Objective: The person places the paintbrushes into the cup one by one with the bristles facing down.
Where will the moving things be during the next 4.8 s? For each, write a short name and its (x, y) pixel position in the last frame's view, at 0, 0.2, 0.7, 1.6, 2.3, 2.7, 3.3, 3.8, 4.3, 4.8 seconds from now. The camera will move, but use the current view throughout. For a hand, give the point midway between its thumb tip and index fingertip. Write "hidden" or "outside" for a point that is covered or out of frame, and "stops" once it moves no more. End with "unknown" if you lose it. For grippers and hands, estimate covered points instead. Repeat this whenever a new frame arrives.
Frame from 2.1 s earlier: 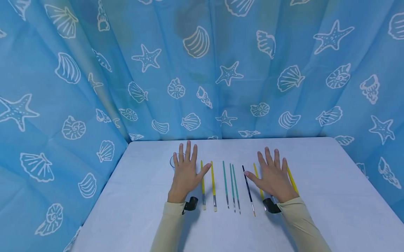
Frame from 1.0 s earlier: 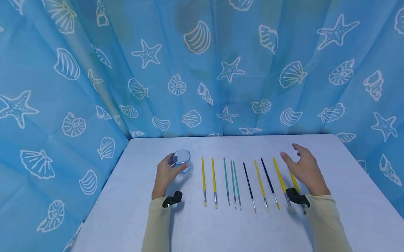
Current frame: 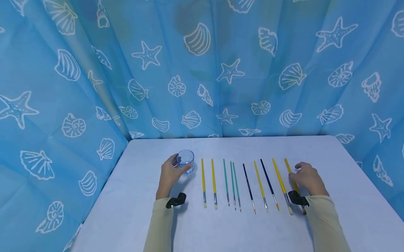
thick yellow paintbrush with brown bristles: (295, 185) (295, 184) (294, 185) (281, 164) (263, 154) (253, 148) (235, 139) (222, 136) (209, 135) (202, 141)
right hand: (294, 171) (293, 174) (292, 176) (283, 154) (266, 145) (257, 141) (240, 134) (226, 130) (214, 131) (206, 136)

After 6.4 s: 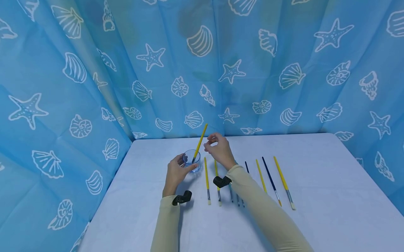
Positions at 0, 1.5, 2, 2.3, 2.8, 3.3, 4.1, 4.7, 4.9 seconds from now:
thick yellow paintbrush with pale bristles: (284, 183) (284, 183) (284, 183) (284, 183) (282, 184) (281, 177) (266, 156) (251, 146) (246, 142)
right hand: (209, 141) (272, 151) (276, 164) (277, 168) (280, 174) (279, 167) (267, 148) (255, 139) (250, 136)

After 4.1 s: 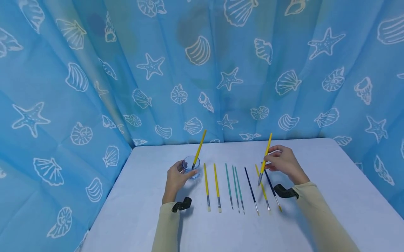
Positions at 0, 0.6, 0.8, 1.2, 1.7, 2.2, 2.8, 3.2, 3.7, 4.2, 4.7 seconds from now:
thick yellow paintbrush with pale bristles: (264, 161) (250, 151) (245, 147) (236, 141) (224, 138) (212, 136) (203, 142) (201, 147) (200, 151) stops
right hand: (266, 153) (253, 144) (248, 141) (240, 136) (228, 134) (216, 131) (208, 138) (205, 142) (204, 147) (207, 146) (228, 144)

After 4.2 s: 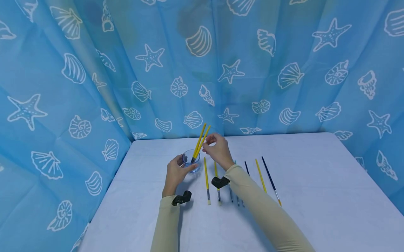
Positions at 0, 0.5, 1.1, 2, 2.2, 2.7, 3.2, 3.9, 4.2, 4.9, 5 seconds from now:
navy blue paintbrush: (271, 181) (271, 181) (271, 181) (271, 181) (271, 181) (271, 181) (274, 183) (268, 175) (266, 170) (257, 155) (254, 152)
right hand: (207, 141) (229, 139) (261, 145) (268, 160) (269, 163) (269, 169) (271, 174) (268, 165) (266, 159) (261, 149) (259, 147)

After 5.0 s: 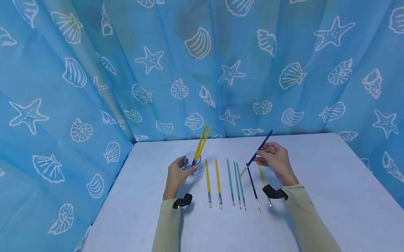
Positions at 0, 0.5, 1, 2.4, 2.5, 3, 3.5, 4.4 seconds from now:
navy blue paintbrush: (256, 154) (240, 144) (223, 139) (204, 147) stops
right hand: (260, 148) (244, 139) (228, 135) (209, 144) (209, 145) (211, 144) (226, 145) (259, 156)

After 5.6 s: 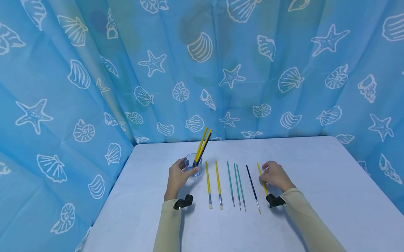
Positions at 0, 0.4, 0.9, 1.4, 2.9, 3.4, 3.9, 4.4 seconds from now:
thin yellow paintbrush: (264, 187) (265, 187) (266, 188) (262, 182) (237, 155) (228, 147) (217, 142) (209, 142)
right hand: (263, 172) (263, 175) (263, 176) (262, 167) (244, 146) (235, 139) (225, 136) (216, 137)

